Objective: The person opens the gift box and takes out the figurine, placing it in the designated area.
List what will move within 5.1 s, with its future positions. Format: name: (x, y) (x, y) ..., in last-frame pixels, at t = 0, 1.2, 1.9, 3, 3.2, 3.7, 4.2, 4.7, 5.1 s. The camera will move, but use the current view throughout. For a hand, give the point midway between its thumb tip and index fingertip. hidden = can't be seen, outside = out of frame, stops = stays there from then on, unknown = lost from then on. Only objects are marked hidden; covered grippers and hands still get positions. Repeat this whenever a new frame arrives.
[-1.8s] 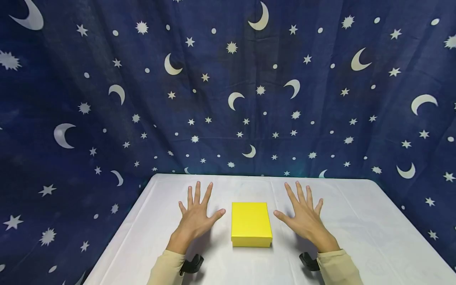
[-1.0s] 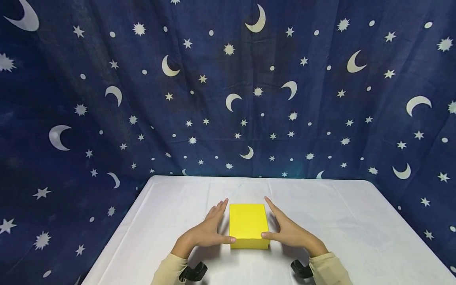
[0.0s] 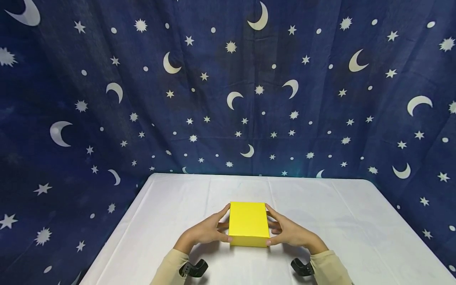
yellow square box lid: (249, 221) (249, 220) (249, 220) (249, 216) (249, 215) (250, 210) (250, 209) (252, 206) (251, 203)
left hand: (234, 221) (233, 224) (234, 222) (234, 219) (234, 217) (234, 213) (234, 211) (234, 207) (233, 205)
right hand: (268, 223) (268, 223) (268, 222) (269, 218) (268, 217) (268, 213) (270, 205) (271, 203) (271, 201)

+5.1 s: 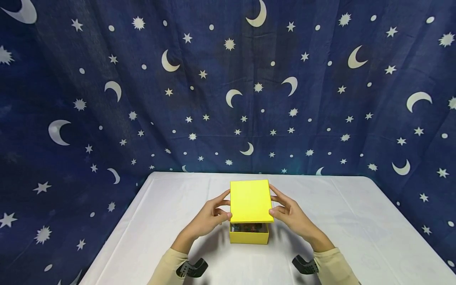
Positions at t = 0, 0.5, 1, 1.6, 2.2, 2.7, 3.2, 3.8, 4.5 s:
yellow square box lid: (251, 201) (250, 200) (248, 203) (249, 200) (246, 200) (247, 202) (250, 201) (244, 201) (226, 201)
left hand: (233, 203) (232, 201) (231, 204) (231, 199) (228, 199) (230, 198) (231, 200) (226, 200) (209, 201)
right hand: (271, 198) (271, 198) (268, 201) (268, 202) (269, 201) (269, 199) (271, 196) (265, 200) (247, 203)

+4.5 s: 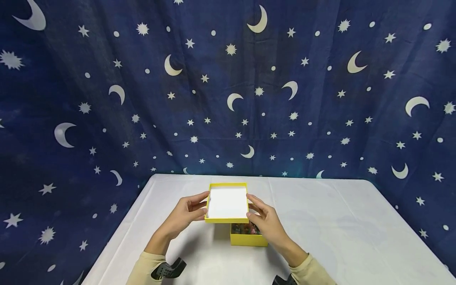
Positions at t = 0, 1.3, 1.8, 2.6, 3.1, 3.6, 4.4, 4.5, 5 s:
yellow square box lid: (227, 203) (192, 229) stops
left hand: (210, 203) (174, 228) (170, 230) (174, 229) (174, 231) (171, 225) (173, 212) (175, 210) (190, 200)
right hand: (248, 205) (210, 231) (203, 234) (205, 236) (204, 236) (203, 232) (205, 223) (207, 221) (223, 211)

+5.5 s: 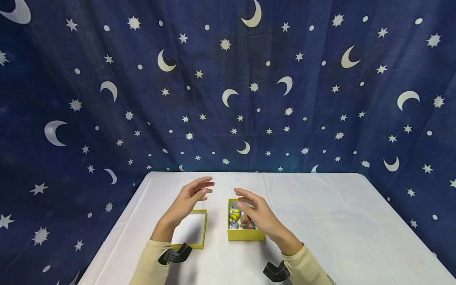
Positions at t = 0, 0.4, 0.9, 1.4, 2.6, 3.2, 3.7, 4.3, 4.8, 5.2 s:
left hand: (211, 184) (218, 187) (223, 192) (231, 202) (232, 213) stops
right hand: (237, 197) (247, 192) (250, 193) (250, 195) (243, 203) (242, 215) (244, 219) stops

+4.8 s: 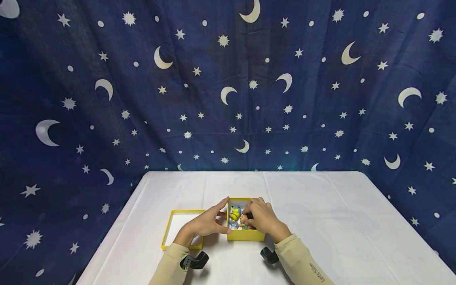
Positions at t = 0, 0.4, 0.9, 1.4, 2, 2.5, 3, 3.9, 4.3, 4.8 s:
small peach-pink figurine: (244, 220) (243, 221) (243, 222) (244, 221) (243, 216) (246, 209) (249, 202) (258, 188) (261, 188) (268, 185)
right hand: (245, 221) (244, 221) (244, 222) (242, 222) (243, 216) (246, 210) (249, 203) (259, 186) (259, 189) (267, 184)

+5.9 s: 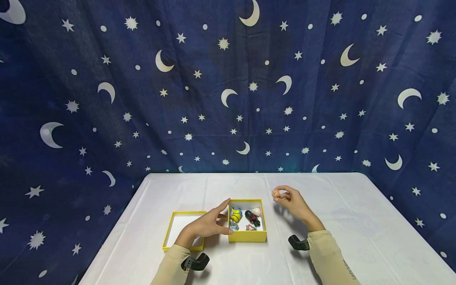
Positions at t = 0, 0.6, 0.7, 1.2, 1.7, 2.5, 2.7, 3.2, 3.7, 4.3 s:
small peach-pink figurine: (276, 195) (277, 205) stops
right hand: (276, 195) (279, 206) (279, 207) (280, 205) (280, 203) (272, 194) (263, 196) (245, 206) (239, 215) (236, 218)

